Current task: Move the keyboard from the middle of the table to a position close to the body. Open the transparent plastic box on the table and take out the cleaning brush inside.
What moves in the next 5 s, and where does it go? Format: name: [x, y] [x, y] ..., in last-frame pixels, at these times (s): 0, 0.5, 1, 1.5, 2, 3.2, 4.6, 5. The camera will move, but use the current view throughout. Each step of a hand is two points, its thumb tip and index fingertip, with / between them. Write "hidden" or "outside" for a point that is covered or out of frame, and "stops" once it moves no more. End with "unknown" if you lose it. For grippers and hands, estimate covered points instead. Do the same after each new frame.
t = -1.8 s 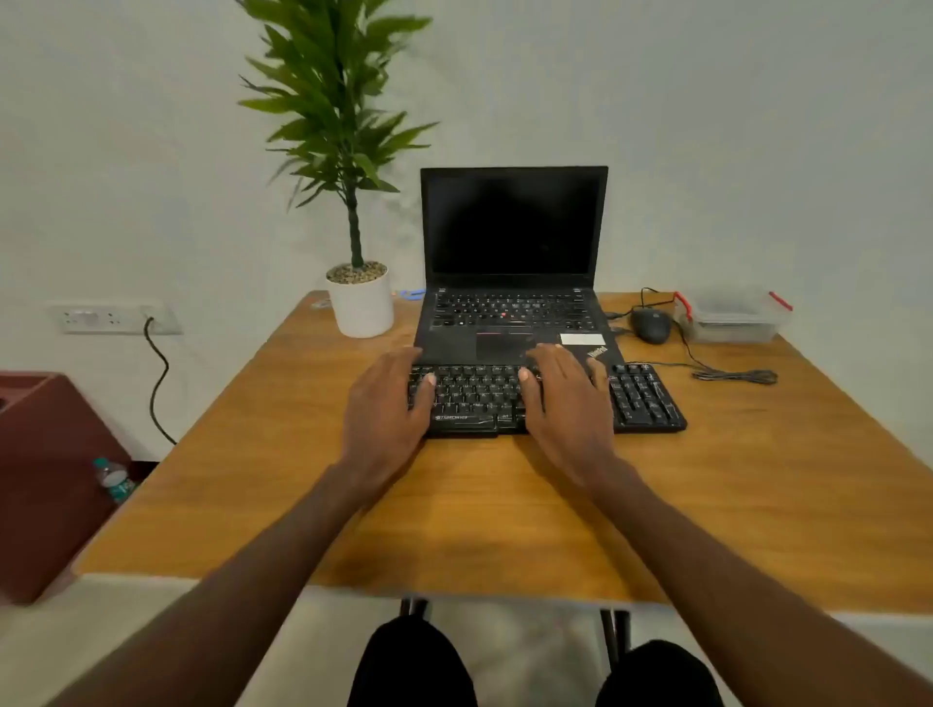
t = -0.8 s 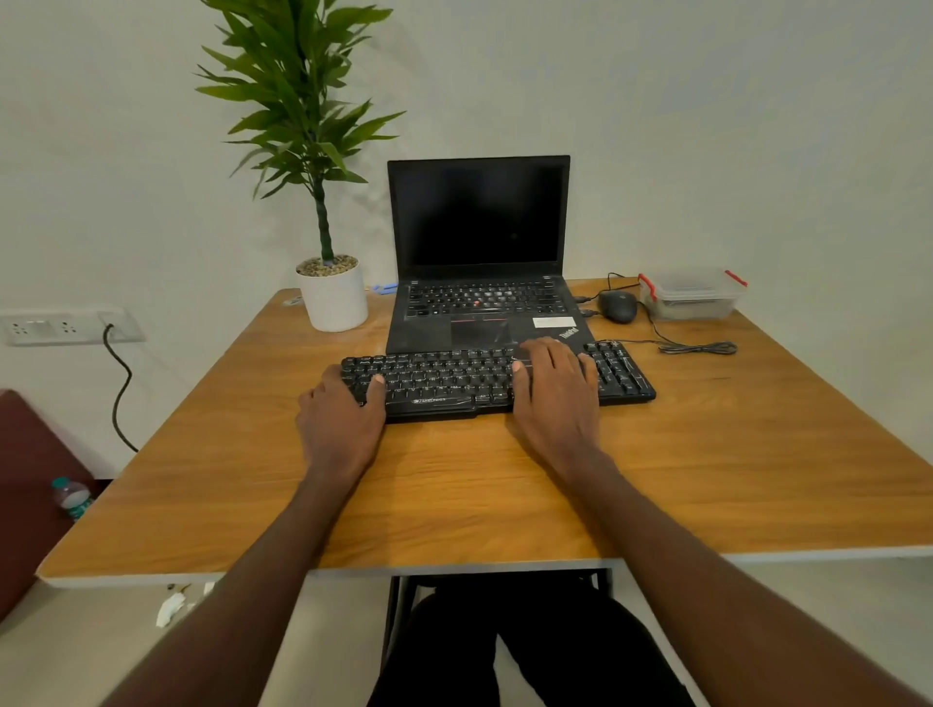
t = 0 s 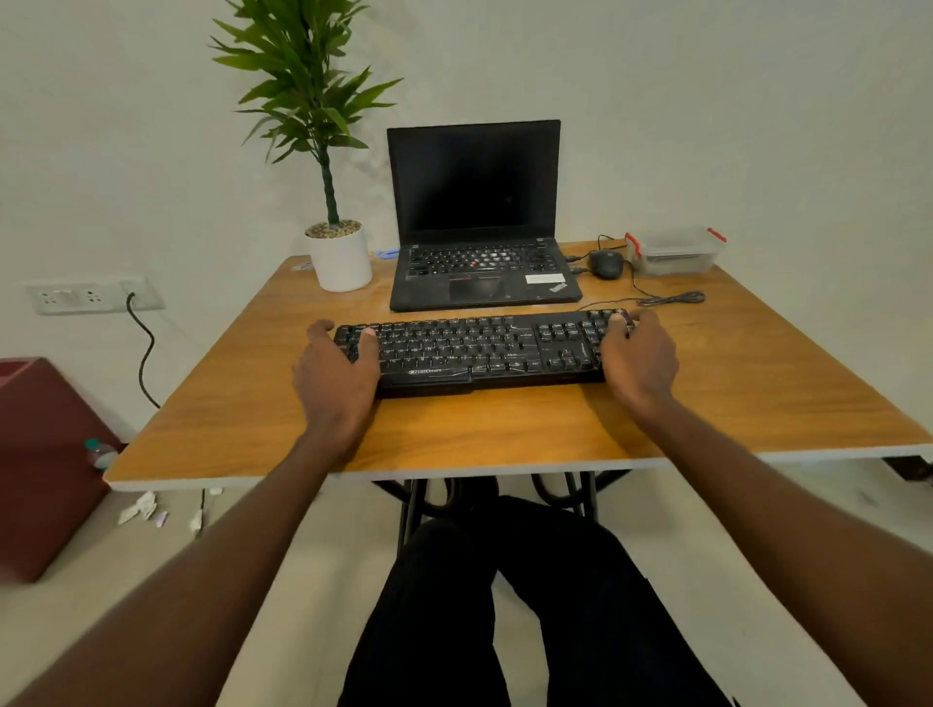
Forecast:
black computer keyboard: [484, 351] [483, 404] [482, 405] [474, 407] stops
clear plastic box with red latches: [675, 255] [675, 255] [675, 255] [675, 255] [675, 255] [735, 329] [748, 326] [793, 329]
clear plastic lid: [676, 239] [676, 239] [676, 239] [676, 239] [676, 239] [730, 305] [728, 303] [793, 296]
left hand: [367, 329]/[332, 323] [337, 393]/[301, 382] [335, 398]/[299, 388] [543, 299]/[538, 300] [666, 285]/[657, 273] [691, 302]/[679, 293] [731, 343]/[688, 281] [756, 300]/[766, 242]
right hand: [626, 315]/[632, 314] [642, 381]/[651, 370] [635, 386]/[647, 372] [698, 306]/[689, 294] [717, 271]/[719, 259] [808, 316]/[796, 298] [796, 311]/[794, 309] [824, 327]/[831, 312]

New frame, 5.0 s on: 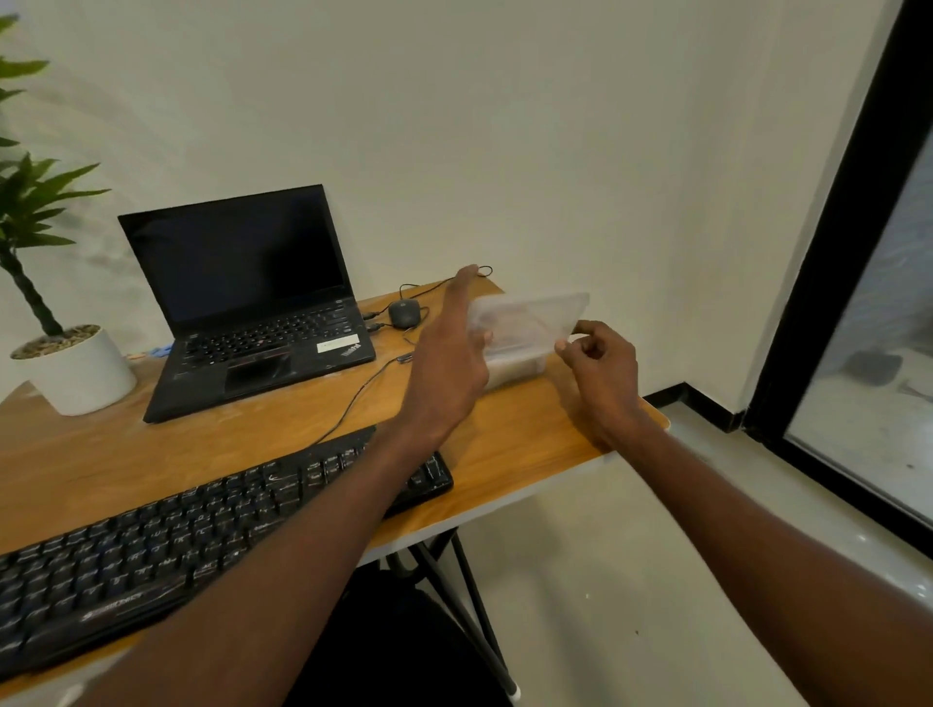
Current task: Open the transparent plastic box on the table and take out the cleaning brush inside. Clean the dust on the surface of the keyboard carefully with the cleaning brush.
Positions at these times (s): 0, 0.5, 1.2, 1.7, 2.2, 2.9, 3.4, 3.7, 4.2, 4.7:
clear plastic lid: [526, 321] [540, 420] [532, 412] stops
black cleaning brush: hidden [489, 352] [489, 352] [485, 352] [463, 302] [309, 429] [305, 432] [298, 404] [39, 481] [7, 499]
left hand: [488, 334]/[479, 279] [484, 464]/[506, 435] [454, 383]/[458, 345] [453, 384]/[448, 356] [432, 377]/[429, 322] [193, 501]/[188, 465] [166, 498]/[167, 461] [34, 549]/[32, 489] outside/[2, 530] outside
right hand: [563, 342]/[567, 326] [617, 396]/[583, 384] [538, 336]/[529, 328] [485, 352]/[479, 346] [450, 294]/[466, 283] [306, 418]/[290, 408] [289, 426]/[291, 418] [269, 426]/[296, 387] [17, 511]/[42, 462] [4, 523]/outside

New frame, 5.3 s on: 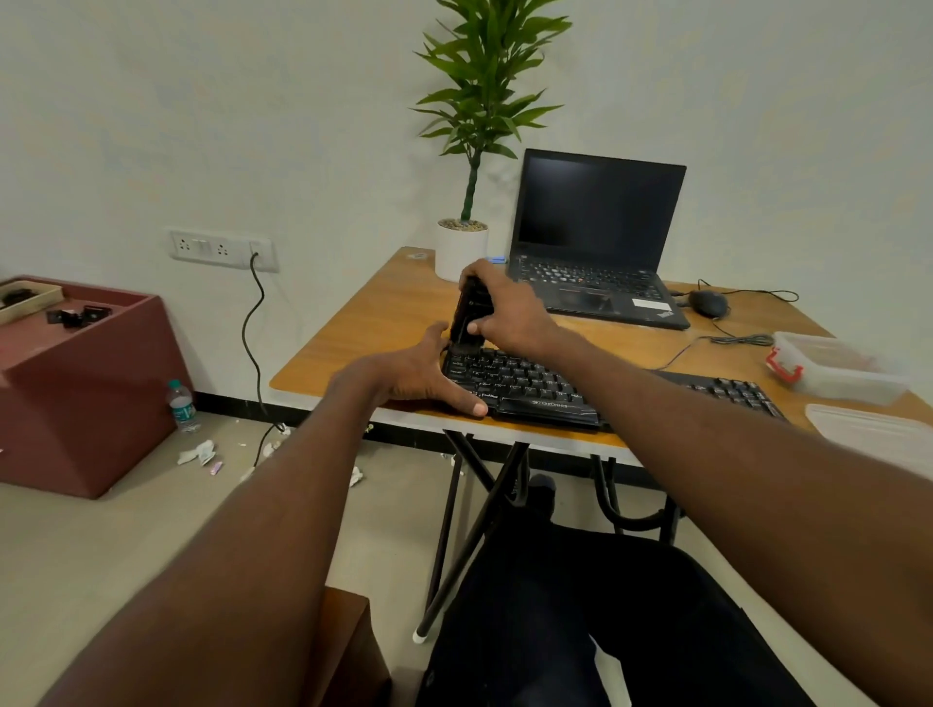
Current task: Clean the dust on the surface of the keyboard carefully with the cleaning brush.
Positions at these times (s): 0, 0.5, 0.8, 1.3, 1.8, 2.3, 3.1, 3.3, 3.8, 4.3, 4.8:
black cleaning brush: [471, 312] [466, 310] [477, 307] [485, 311] [474, 313] [491, 314] [516, 318] [514, 313] [512, 318] [500, 316] [525, 307]
right hand: [480, 329]/[469, 283] [474, 325]/[461, 280] [477, 326]/[468, 279] [483, 324]/[468, 277] [476, 322]/[459, 273] [497, 323]/[472, 272] [520, 322]/[497, 281] [514, 322]/[498, 278] [518, 326]/[497, 284] [500, 326]/[482, 287] [531, 326]/[513, 280]

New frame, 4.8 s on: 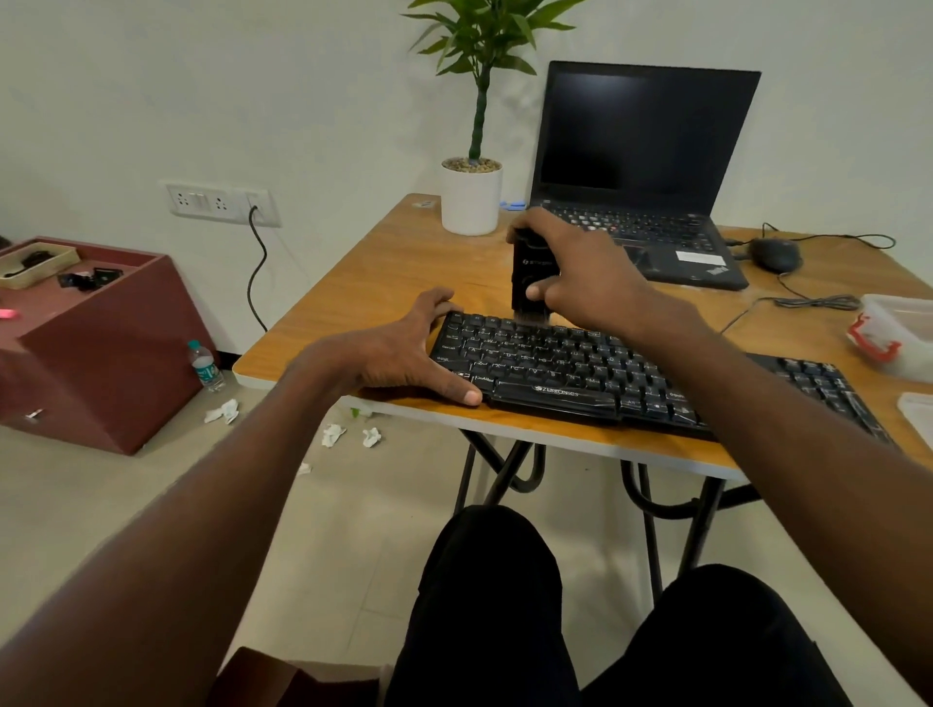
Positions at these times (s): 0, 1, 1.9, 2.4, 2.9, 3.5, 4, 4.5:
black cleaning brush: [534, 273] [577, 281] [522, 282] [583, 279] [598, 283] [613, 286] [644, 301] [651, 294]
left hand: [473, 403]/[461, 294] [496, 326]/[482, 300] [466, 318]/[480, 302] [501, 315]/[493, 294] [518, 322]/[512, 306] [521, 328]/[515, 313] [540, 333]/[516, 331] [536, 331]/[512, 335]
right hand: [541, 296]/[519, 238] [571, 296]/[553, 233] [530, 304]/[494, 238] [577, 292]/[568, 219] [603, 301]/[582, 240] [611, 304]/[598, 245] [641, 309]/[629, 257] [656, 307]/[638, 254]

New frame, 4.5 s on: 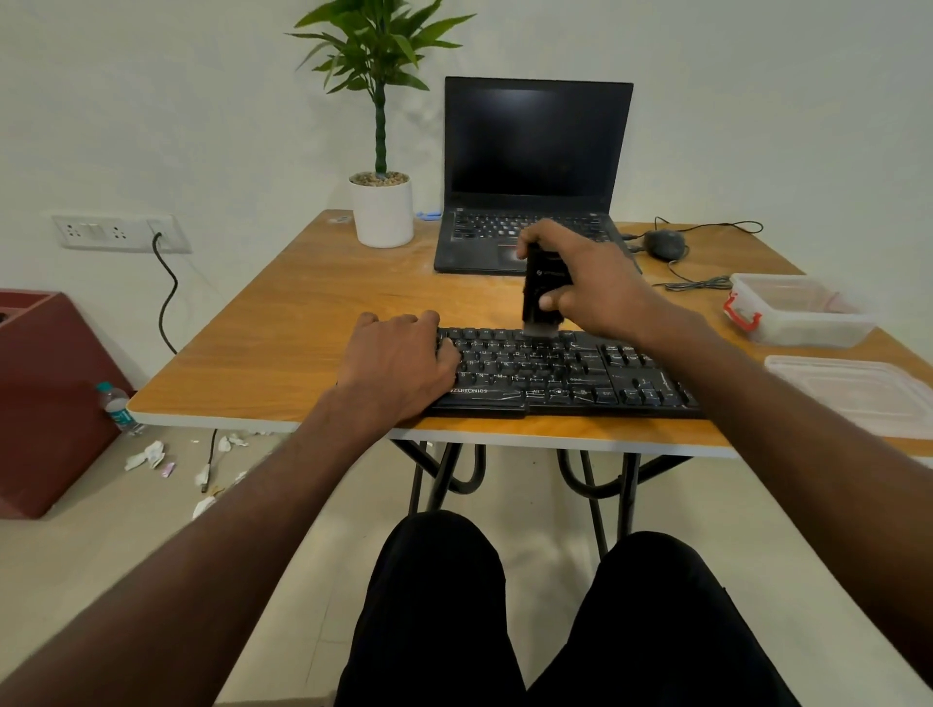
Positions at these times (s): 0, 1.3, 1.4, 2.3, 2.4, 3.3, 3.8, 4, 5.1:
black cleaning brush: [545, 289] [639, 294] [647, 297] [707, 286] [700, 298] [717, 299] [696, 298] [703, 286] [699, 276]
left hand: [445, 334]/[424, 340] [564, 340]/[528, 322] [569, 343]/[531, 339] [561, 348]/[529, 344] [559, 347]/[529, 343] [558, 347]/[532, 343] [557, 347]/[530, 345] [558, 347]/[533, 342] [572, 336]/[532, 318]
right hand: [551, 301]/[528, 253] [639, 303]/[643, 237] [648, 310]/[643, 244] [711, 305]/[707, 250] [709, 310]/[701, 255] [717, 311]/[708, 254] [703, 312]/[697, 257] [711, 306]/[706, 250] [682, 284]/[707, 217]

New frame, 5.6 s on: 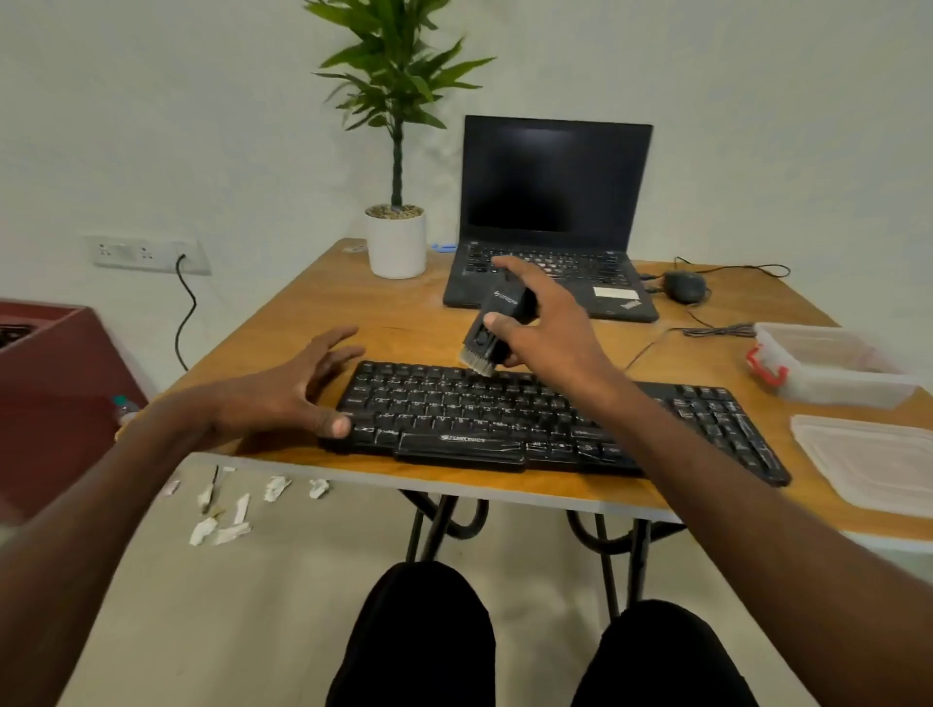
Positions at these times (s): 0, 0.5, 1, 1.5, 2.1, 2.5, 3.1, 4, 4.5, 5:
black cleaning brush: [497, 321] [371, 326] [355, 328] [382, 335] [417, 327] [400, 321] [376, 328] [430, 330] [436, 347] [501, 340]
left hand: [353, 450]/[366, 343] [356, 461]/[364, 340] [362, 459]/[372, 347] [359, 460]/[374, 348] [358, 462]/[377, 354] [358, 463]/[378, 357] [358, 462]/[375, 355] [356, 467]/[382, 361] stops
right hand: [492, 316]/[501, 256] [367, 348]/[348, 280] [359, 355]/[326, 289] [384, 358]/[343, 298] [409, 336]/[380, 286] [405, 352]/[370, 296] [383, 347]/[352, 291] [434, 352]/[401, 298] [452, 368]/[411, 315] [504, 354]/[468, 298]

